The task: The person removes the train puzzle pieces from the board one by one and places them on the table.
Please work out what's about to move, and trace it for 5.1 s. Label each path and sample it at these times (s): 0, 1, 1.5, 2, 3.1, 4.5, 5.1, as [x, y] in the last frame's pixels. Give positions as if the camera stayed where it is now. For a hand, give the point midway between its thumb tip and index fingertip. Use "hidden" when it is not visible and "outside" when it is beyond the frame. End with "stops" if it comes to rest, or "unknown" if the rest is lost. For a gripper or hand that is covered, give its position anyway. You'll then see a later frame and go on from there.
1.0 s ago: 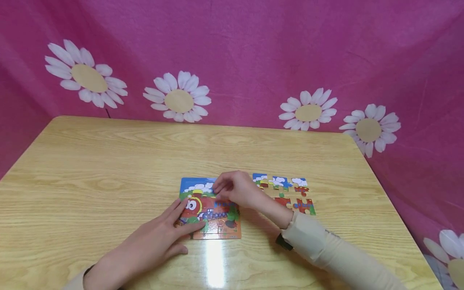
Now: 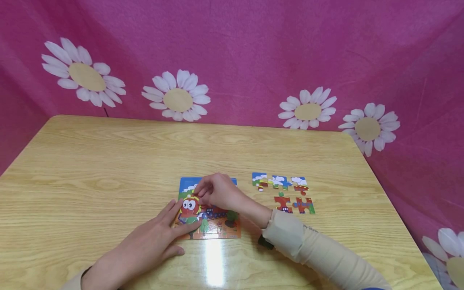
train face puzzle piece: [190, 205] [207, 192] [245, 195] [259, 199] [260, 203] hidden hidden
corner puzzle piece with tree and rock: [230, 223] [230, 223] [230, 223] [230, 223] [230, 223] [229, 223] [242, 222]
right hand: [202, 195] [217, 187] [253, 188] [266, 192] [262, 198] [234, 215] [249, 215]

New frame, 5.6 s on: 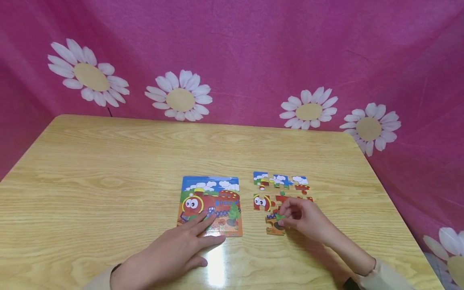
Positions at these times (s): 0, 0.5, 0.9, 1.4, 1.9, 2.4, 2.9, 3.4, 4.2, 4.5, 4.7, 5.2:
corner puzzle piece with tree and rock: [276, 224] [307, 227] [313, 228] stops
edge puzzle piece with cactus and blue wheels: [212, 222] [212, 222] [212, 222] [212, 222] [212, 222] [212, 222] [212, 222] [209, 221] [231, 216] [252, 213] [262, 216] [283, 222]
left hand: [220, 246] [220, 245] [220, 245] [221, 244] [221, 244] [208, 245] [205, 245] stops
right hand: [280, 215] [309, 220] [314, 222] [314, 222] [286, 211] [235, 208] [223, 209] [217, 213] [240, 208] [261, 206] [270, 208] [287, 214]

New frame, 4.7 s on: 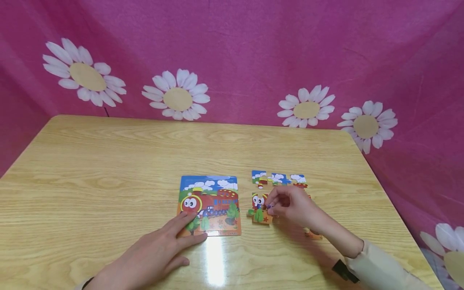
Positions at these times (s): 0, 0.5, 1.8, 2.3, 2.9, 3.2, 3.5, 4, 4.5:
edge puzzle piece with cactus and blue wheels: [260, 214] [282, 220] hidden [286, 225] stops
corner puzzle piece with green bush: [189, 222] [189, 222] [189, 222] [189, 222] [189, 222] [189, 221] [198, 220] [227, 214] [252, 219]
left hand: [203, 243] [203, 243] [201, 242] [195, 242] stops
right hand: [269, 206] [286, 212] [245, 208] [207, 209] [200, 208] [197, 210] [205, 207] [233, 201] [257, 206]

